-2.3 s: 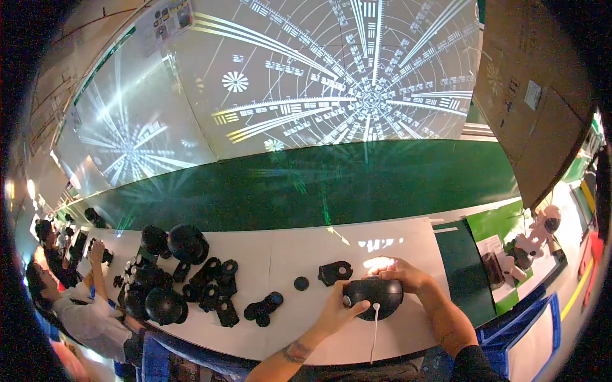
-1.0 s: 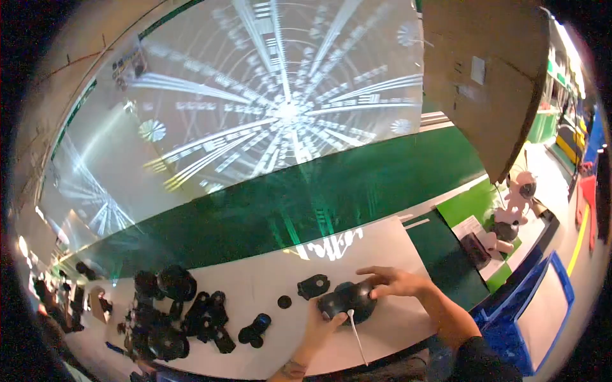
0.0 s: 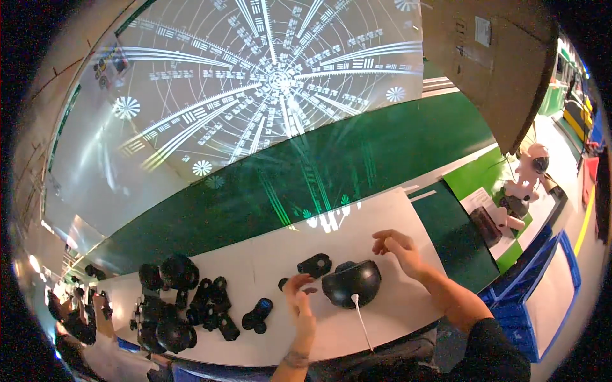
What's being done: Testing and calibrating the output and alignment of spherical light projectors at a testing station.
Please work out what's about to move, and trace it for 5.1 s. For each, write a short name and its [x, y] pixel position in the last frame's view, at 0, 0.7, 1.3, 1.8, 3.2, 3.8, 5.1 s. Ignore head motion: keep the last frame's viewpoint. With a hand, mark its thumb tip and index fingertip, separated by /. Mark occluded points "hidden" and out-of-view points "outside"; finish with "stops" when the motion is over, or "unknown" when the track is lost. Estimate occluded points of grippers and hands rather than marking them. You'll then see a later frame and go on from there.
left hand: [300, 292]/[299, 274] [291, 287]/[290, 277] [291, 287]/[289, 277] [292, 288]/[291, 279] [347, 316]/[330, 266] [345, 315]/[335, 263] [345, 319]/[329, 263]
right hand: [383, 242]/[371, 239] [392, 231]/[381, 236] [392, 230]/[381, 236] [392, 232]/[381, 238] [364, 310]/[337, 277] [364, 311]/[337, 278] [358, 309]/[337, 278]

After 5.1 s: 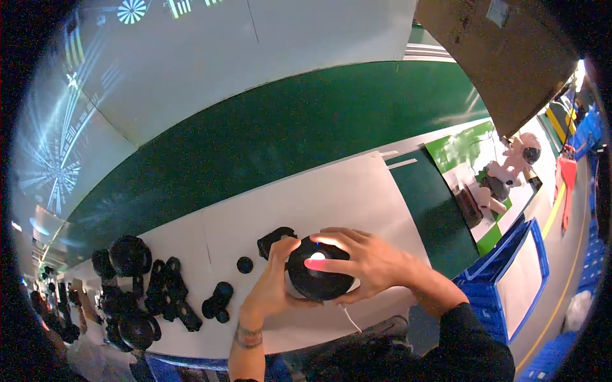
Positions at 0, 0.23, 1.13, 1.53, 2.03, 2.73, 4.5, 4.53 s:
left hand: [319, 304]/[298, 241] [319, 303]/[298, 241] [319, 304]/[296, 243] [318, 304]/[295, 241] [318, 304]/[295, 242] [321, 303]/[296, 237] [268, 271]/[256, 255] [264, 275]/[251, 262]
right hand: [336, 297]/[311, 265] [335, 296]/[311, 264] [339, 296]/[313, 264] [337, 299]/[311, 265] [336, 297]/[310, 263] [338, 297]/[326, 219] [343, 286]/[327, 221] [344, 284]/[329, 220]

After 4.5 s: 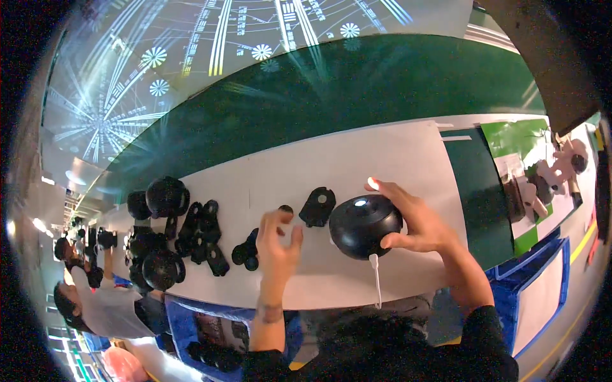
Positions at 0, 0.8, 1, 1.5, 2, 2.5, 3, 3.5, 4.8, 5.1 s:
black slide tray: [318, 206] [318, 206] [318, 206] [318, 206] [315, 205] [318, 253] hidden hidden hidden hidden
white test slide tray: hidden [338, 246] [326, 253] [301, 269] [306, 270] stops
left hand: [300, 228]/[289, 212] [338, 246]/[337, 241] [311, 262]/[311, 255] [287, 286]/[279, 275] [319, 226]/[308, 199] [313, 274]/[305, 244] [338, 257]/[321, 201] [332, 253]/[333, 201] [343, 244]/[337, 202] [347, 242]/[342, 200]
right hand: [381, 248]/[376, 179] [381, 255]/[370, 182] [386, 261]/[372, 187] [389, 248]/[382, 177] [383, 251]/[378, 180] [383, 252]/[377, 182] [377, 256]/[373, 181] [374, 256]/[374, 180] [360, 200]/[345, 191] [362, 198]/[347, 186]

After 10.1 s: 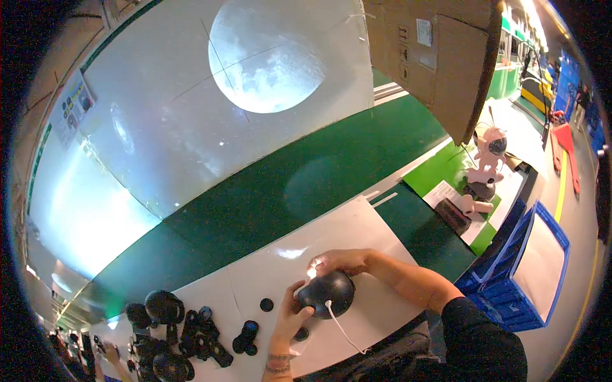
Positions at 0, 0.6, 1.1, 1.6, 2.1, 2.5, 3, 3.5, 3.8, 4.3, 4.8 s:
white power cable: [343, 331] [343, 331] [343, 331] [343, 331] [343, 331] [343, 331] [343, 331] hidden hidden hidden [334, 339]
left hand: [313, 308]/[304, 283] [312, 308]/[303, 282] [312, 307]/[302, 282] [289, 297]/[287, 280] [297, 300]/[288, 281] [336, 322]/[308, 281] [330, 320]/[316, 296] [328, 319]/[307, 293] [325, 321]/[304, 293] [322, 320]/[300, 288] [335, 313]/[320, 286]
right hand: [317, 274]/[306, 276] [318, 271]/[306, 274] [320, 269]/[311, 264] [338, 283]/[334, 267] [344, 289]/[335, 272] [340, 308]/[327, 296] [354, 307]/[327, 266] [344, 306]/[323, 270] [346, 305]/[325, 273] [346, 305]/[326, 274] [346, 319]/[333, 319]

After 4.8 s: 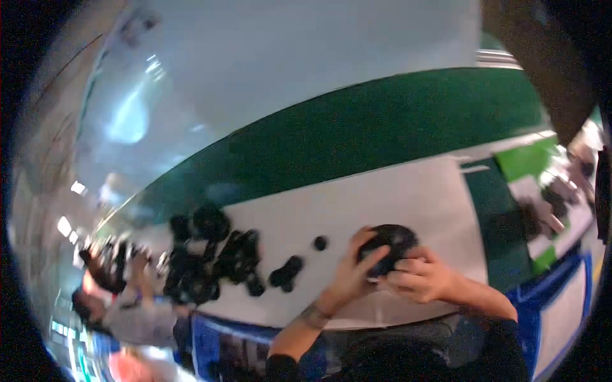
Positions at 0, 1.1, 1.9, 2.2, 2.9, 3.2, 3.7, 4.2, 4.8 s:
black spherical projector: [386, 251] [329, 159] [255, 161] stops
white power cable: [377, 308] [368, 336] [366, 321] [376, 311] [377, 310] [390, 307] [365, 316] [363, 317] [378, 311]
black spherical projector: hidden hidden hidden outside outside [238, 376] [206, 354] [246, 222] [194, 279]
left hand: [385, 275]/[382, 242] [340, 166]/[311, 139] [230, 266]/[216, 260] [250, 334]/[243, 333] [252, 373]/outside [253, 379]/outside [229, 360]/[190, 357] [271, 222]/[240, 193] [259, 252]/[225, 235]
right hand: [396, 287]/[384, 283] [370, 317]/[371, 308] [375, 308]/[372, 302] [386, 295]/[376, 293] [389, 287]/[381, 285] [395, 288]/[384, 284] [376, 300]/[374, 296] [376, 305]/[373, 298] [389, 287]/[382, 284]

